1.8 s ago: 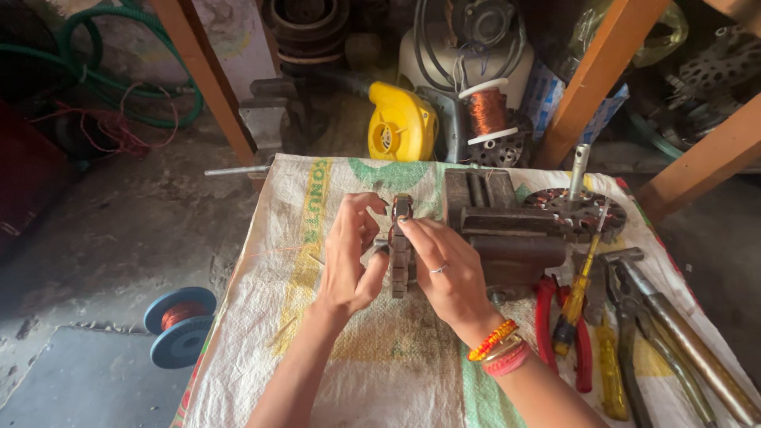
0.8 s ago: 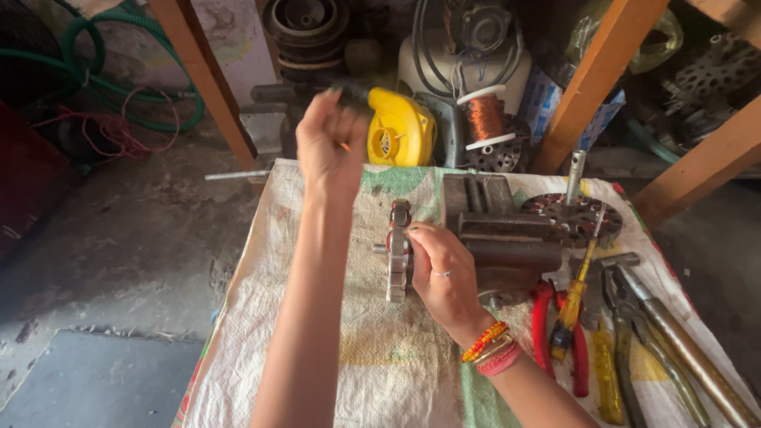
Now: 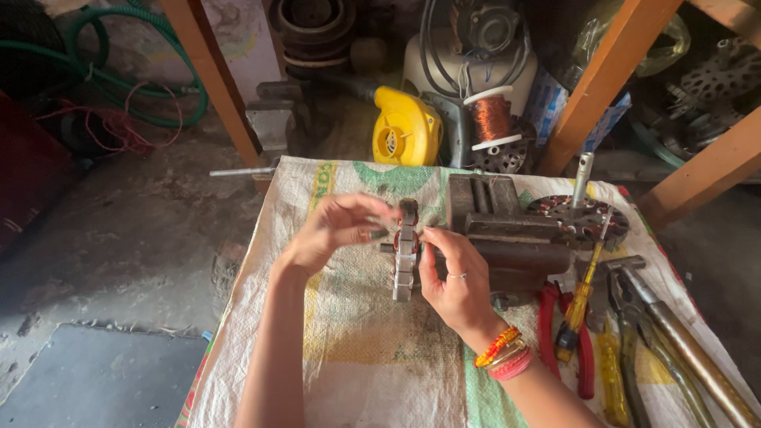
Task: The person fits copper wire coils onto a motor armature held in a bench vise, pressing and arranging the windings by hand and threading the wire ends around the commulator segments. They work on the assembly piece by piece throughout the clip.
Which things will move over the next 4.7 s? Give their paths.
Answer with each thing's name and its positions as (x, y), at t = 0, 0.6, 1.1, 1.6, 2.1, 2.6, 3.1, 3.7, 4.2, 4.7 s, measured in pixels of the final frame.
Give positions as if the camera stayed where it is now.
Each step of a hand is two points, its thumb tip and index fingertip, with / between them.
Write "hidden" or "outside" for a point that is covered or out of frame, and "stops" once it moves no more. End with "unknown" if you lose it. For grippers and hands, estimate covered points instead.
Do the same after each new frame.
thin copper wire strand: (392, 231) (388, 270) (391, 265) (382, 252) (370, 223) (384, 216) (384, 215) (390, 231) (387, 238) (370, 238)
left hand: (373, 233)/(383, 208) (377, 280)/(384, 287) (372, 276)/(390, 277) (370, 260)/(376, 260) (361, 214)/(362, 223) (381, 210)/(393, 214) (379, 208)/(391, 213) (394, 256)/(391, 237) (380, 248)/(376, 237) (356, 245)/(354, 247)
right hand: (426, 246)/(431, 227) (415, 259)/(408, 252) (411, 263)/(401, 251) (408, 261)/(404, 251) (409, 258)/(417, 244) (402, 254)/(412, 236) (399, 253)/(408, 235) (399, 252)/(404, 224) (396, 249)/(404, 232) (396, 248)/(401, 238)

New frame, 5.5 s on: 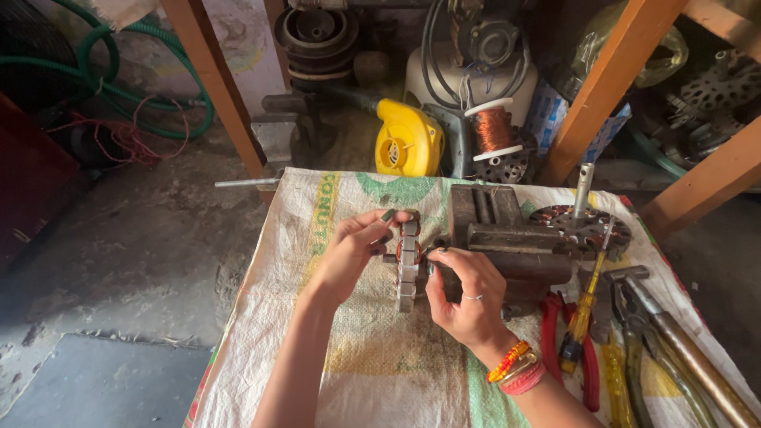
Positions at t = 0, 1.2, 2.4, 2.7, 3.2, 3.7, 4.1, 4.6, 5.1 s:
thin copper wire strand: (398, 224) (421, 259) (385, 243) (391, 228) (410, 249) (394, 257) (393, 261) (389, 258) (362, 258)
left hand: (386, 220)/(401, 227) (427, 288)/(413, 273) (374, 237)/(350, 248) (361, 213)/(388, 222) (403, 252)/(404, 236) (389, 280)/(391, 261) (391, 293)/(383, 271) (378, 276)/(382, 260) (351, 258)/(337, 276)
right hand: (433, 267)/(444, 250) (428, 277)/(442, 249) (436, 281)/(430, 267) (433, 278)/(434, 261) (426, 271)/(430, 255) (406, 277)/(406, 242) (403, 275)/(410, 244) (408, 281)/(410, 247) (413, 275)/(410, 251)

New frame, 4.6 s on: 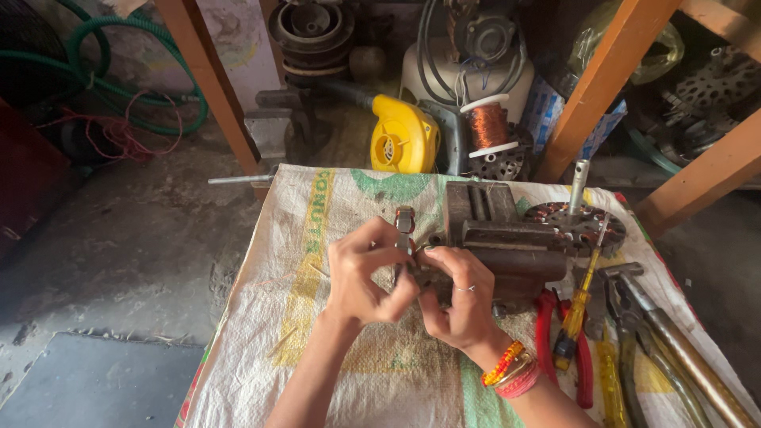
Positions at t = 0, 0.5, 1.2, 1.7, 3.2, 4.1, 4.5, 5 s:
thin copper wire strand: (411, 259) (380, 258) (404, 238) (402, 253) (333, 225) (382, 237) (410, 244) (414, 251)
blue spool of copper wire: hidden hidden (191, 331) (166, 323) (181, 336) stops
left hand: (402, 276)/(405, 261) (370, 258)/(356, 275) (392, 247)/(391, 227) (398, 271)/(393, 245) (314, 221)/(315, 230) (376, 243)/(372, 225) (408, 260)/(406, 231) (411, 268)/(419, 243)
right hand: (428, 281)/(433, 249) (432, 276)/(433, 253) (425, 275)/(423, 250) (424, 272)/(427, 243) (390, 271)/(384, 243) (405, 277)/(404, 245) (427, 281)/(432, 244) (435, 287)/(442, 235)

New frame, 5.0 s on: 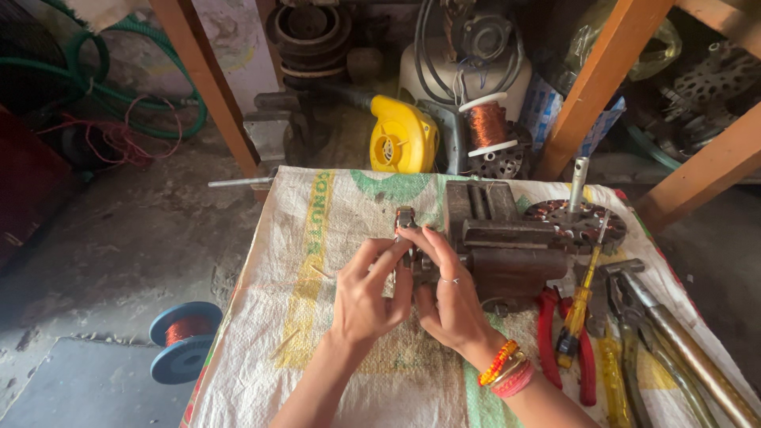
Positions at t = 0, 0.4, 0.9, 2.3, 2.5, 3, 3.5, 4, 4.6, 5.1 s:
thin copper wire strand: (402, 247) (377, 240) (382, 242) (405, 237) (400, 245) (397, 256) (403, 254) (398, 260) (381, 268) (393, 263)
left hand: (400, 266)/(407, 239) (357, 235)/(370, 241) (356, 242)/(352, 258) (403, 223)/(391, 234) (389, 233)/(379, 226) (378, 264)/(379, 228) (379, 264)/(390, 229) (375, 276)/(391, 227) (381, 256)/(376, 274) (381, 277)/(384, 278)
right hand: (425, 285)/(429, 229) (428, 280)/(426, 237) (437, 277)/(434, 238) (408, 267)/(416, 243) (411, 264)/(417, 248) (416, 263)/(424, 246) (424, 261)/(431, 230) (415, 280)/(410, 259) (378, 308)/(373, 298) (417, 285)/(410, 269)

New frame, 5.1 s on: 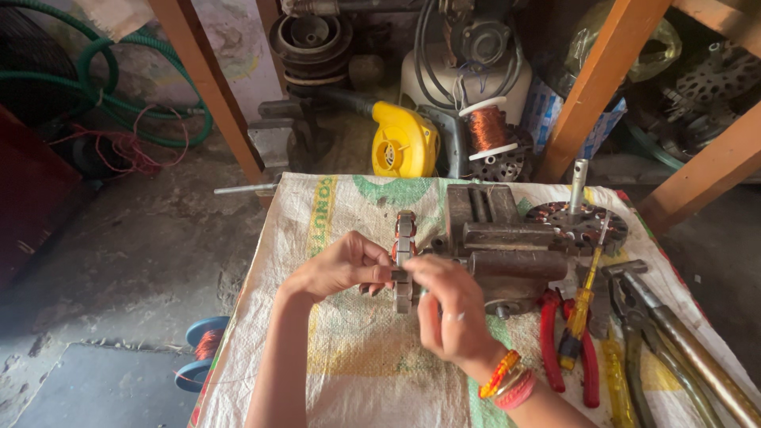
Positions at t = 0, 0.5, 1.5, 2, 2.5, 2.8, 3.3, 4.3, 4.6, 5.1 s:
thin copper wire strand: (401, 269) (403, 272) (404, 243) (416, 247) (420, 246) (419, 239) (405, 229) (386, 247) (390, 235) (398, 224)
left hand: (389, 282)/(392, 283) (385, 292)/(398, 274) (391, 242)/(392, 214) (404, 238)/(405, 220) (409, 239)/(407, 227) (402, 229)/(403, 224) (384, 217)/(382, 225) (365, 254)/(366, 258) (365, 230)/(368, 228) (395, 214)/(394, 193)
right hand: (425, 289)/(419, 274) (443, 276)/(441, 260) (431, 282)/(432, 261) (419, 293)/(409, 266) (428, 281)/(424, 259) (431, 265)/(437, 249) (426, 269)/(436, 249) (444, 272)/(453, 259) (439, 268)/(443, 251) (431, 273)/(432, 249)

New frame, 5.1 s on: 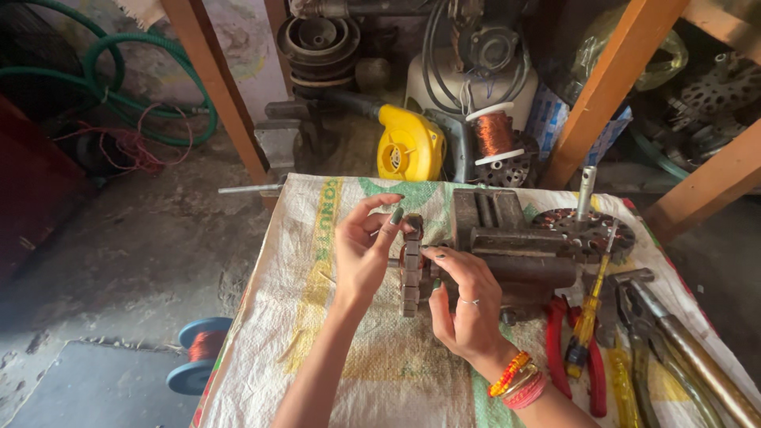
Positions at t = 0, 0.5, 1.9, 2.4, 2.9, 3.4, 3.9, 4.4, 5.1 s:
thin copper wire strand: (404, 229) (428, 250) (392, 247) (393, 250) (374, 238) (412, 241) (427, 254) (418, 269) (381, 253)
left hand: (401, 219)/(401, 198) (423, 269)/(429, 224) (380, 234)/(378, 250) (377, 247)/(366, 264) (354, 232)/(346, 247) (405, 247)/(405, 226) (428, 266)/(423, 254) (425, 281)/(413, 279) (360, 242)/(359, 263)
right hand: (438, 282)/(441, 257) (450, 287)/(454, 249) (445, 282)/(458, 260) (449, 275)/(441, 261) (454, 277)/(446, 262) (444, 282)/(435, 261) (451, 283)/(446, 250) (424, 284)/(434, 252) (454, 268)/(447, 237)

